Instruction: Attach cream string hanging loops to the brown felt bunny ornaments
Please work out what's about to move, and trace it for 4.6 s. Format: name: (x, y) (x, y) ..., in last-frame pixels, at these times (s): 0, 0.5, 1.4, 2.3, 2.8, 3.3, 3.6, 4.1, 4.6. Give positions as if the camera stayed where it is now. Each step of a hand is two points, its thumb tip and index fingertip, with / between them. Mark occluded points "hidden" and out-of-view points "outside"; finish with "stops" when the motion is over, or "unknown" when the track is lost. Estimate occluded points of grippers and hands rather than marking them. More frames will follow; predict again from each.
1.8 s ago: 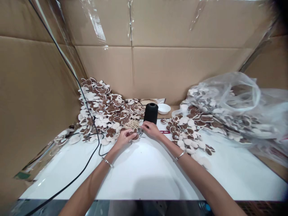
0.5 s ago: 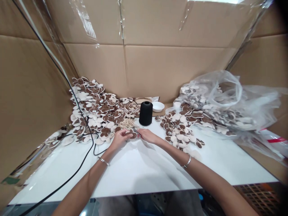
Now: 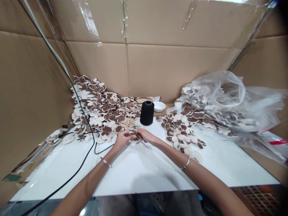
brown felt bunny ornament: (136, 136) (134, 132) (137, 133) (136, 130) (134, 132) (136, 132) (136, 132) (137, 133) (138, 133)
red thread snips: (136, 132) (145, 128) (152, 130) stops
left hand: (136, 136)/(131, 138) (133, 130)/(131, 136) (137, 134)/(136, 135) (137, 133)/(136, 132) (138, 134)/(136, 131) (138, 133)/(139, 131) stops
right hand: (136, 131)/(138, 136) (143, 127)/(143, 131) (140, 134)/(140, 136) (139, 137)/(137, 133) (139, 135)/(137, 135) (139, 135)/(139, 133) (140, 135)/(140, 134) (142, 132)/(142, 135) (143, 131)/(142, 135)

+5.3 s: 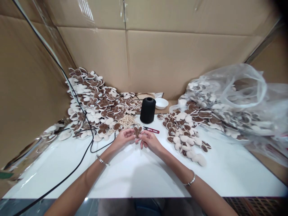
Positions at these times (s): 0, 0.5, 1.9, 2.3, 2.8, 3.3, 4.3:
brown felt bunny ornament: (137, 132) (137, 133) (125, 121) (106, 114) (89, 113) hidden hidden
brown felt bunny ornament: hidden hidden hidden hidden hidden (168, 120) (138, 133)
black cable: (85, 113) (85, 113) (85, 113) (85, 113) (85, 113) (73, 115) (73, 116)
left hand: (137, 136)/(135, 132) (139, 138)/(136, 136) (127, 126)/(125, 125) (106, 117)/(105, 118) (90, 117)/(89, 118) (83, 117)/(75, 119) (138, 132)/(138, 135)
right hand: (139, 135)/(140, 137) (138, 136)/(140, 138) (143, 130)/(140, 132) (142, 132)/(139, 133) (142, 132)/(139, 133) (170, 120)/(167, 117) (141, 138)/(135, 129)

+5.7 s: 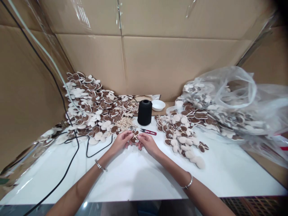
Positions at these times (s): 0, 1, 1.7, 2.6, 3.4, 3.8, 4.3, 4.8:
brown felt bunny ornament: (134, 137) (136, 134) (134, 135) (133, 130) (132, 130) (137, 135) (139, 135) (140, 134)
left hand: (134, 134)/(134, 134) (131, 132)/(135, 135) (136, 137)/(132, 141) (133, 133)/(132, 137) (134, 133)/(132, 136) (136, 138)/(134, 137) (135, 137)/(135, 135) (140, 143)/(135, 142)
right hand: (138, 136)/(137, 138) (137, 138)/(139, 140) (135, 141)/(138, 145) (141, 134)/(138, 136) (140, 136)/(137, 137) (139, 137)/(137, 137) (138, 138)/(137, 138) (138, 137)/(139, 139)

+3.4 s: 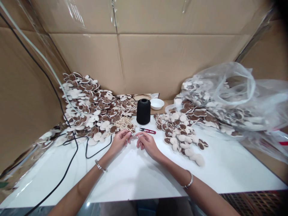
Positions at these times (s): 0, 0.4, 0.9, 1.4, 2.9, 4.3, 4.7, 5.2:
brown felt bunny ornament: (131, 130) (136, 135) (138, 134) (139, 133) (136, 133) (136, 133) (139, 131) (143, 124)
left hand: (132, 133)/(131, 136) (135, 138)/(133, 137) (134, 137)/(134, 135) (139, 142)/(134, 142) (136, 136)/(135, 142) (136, 133)/(136, 139) (139, 132)/(139, 140) (129, 129)/(130, 130)

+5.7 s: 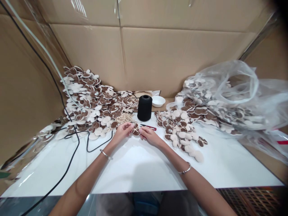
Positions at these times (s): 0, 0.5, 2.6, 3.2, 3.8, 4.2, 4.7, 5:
brown felt bunny ornament: (136, 130) (131, 110) hidden hidden hidden hidden hidden hidden
brown felt bunny ornament: hidden hidden hidden (165, 120) (139, 129) stops
left hand: (134, 125)/(134, 127) (133, 107)/(130, 109) (117, 100)/(114, 98) (133, 125)/(135, 125) (136, 125)/(135, 128) (136, 125)/(135, 127) (134, 123)/(136, 127) (137, 126)/(136, 127)
right hand: (140, 129)/(141, 136) (140, 129)/(140, 134) (142, 127)/(142, 130) (167, 122)/(165, 120) (140, 133)/(136, 126) (141, 128)/(138, 130) (140, 128)/(139, 130) (142, 126)/(140, 130)

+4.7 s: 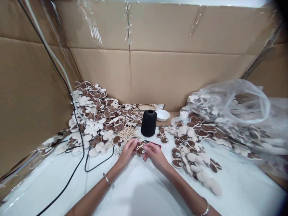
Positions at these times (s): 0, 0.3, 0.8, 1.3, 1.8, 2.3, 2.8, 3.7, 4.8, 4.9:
left hand: (138, 140)/(140, 144) (141, 143)/(140, 145) (140, 142)/(139, 143) (138, 141)/(138, 144) (141, 146)/(136, 148) (138, 146)/(139, 152) (141, 148)/(142, 153) (142, 145)/(142, 151) (143, 143)/(142, 151) (143, 143)/(142, 150)
right hand: (144, 146)/(143, 148) (146, 144)/(144, 148) (146, 145)/(143, 148) (145, 148)/(143, 147) (143, 151)/(144, 152) (141, 153)/(143, 157) (145, 146)/(142, 153) (143, 146)/(141, 153) (143, 144)/(145, 153) (143, 144)/(145, 153)

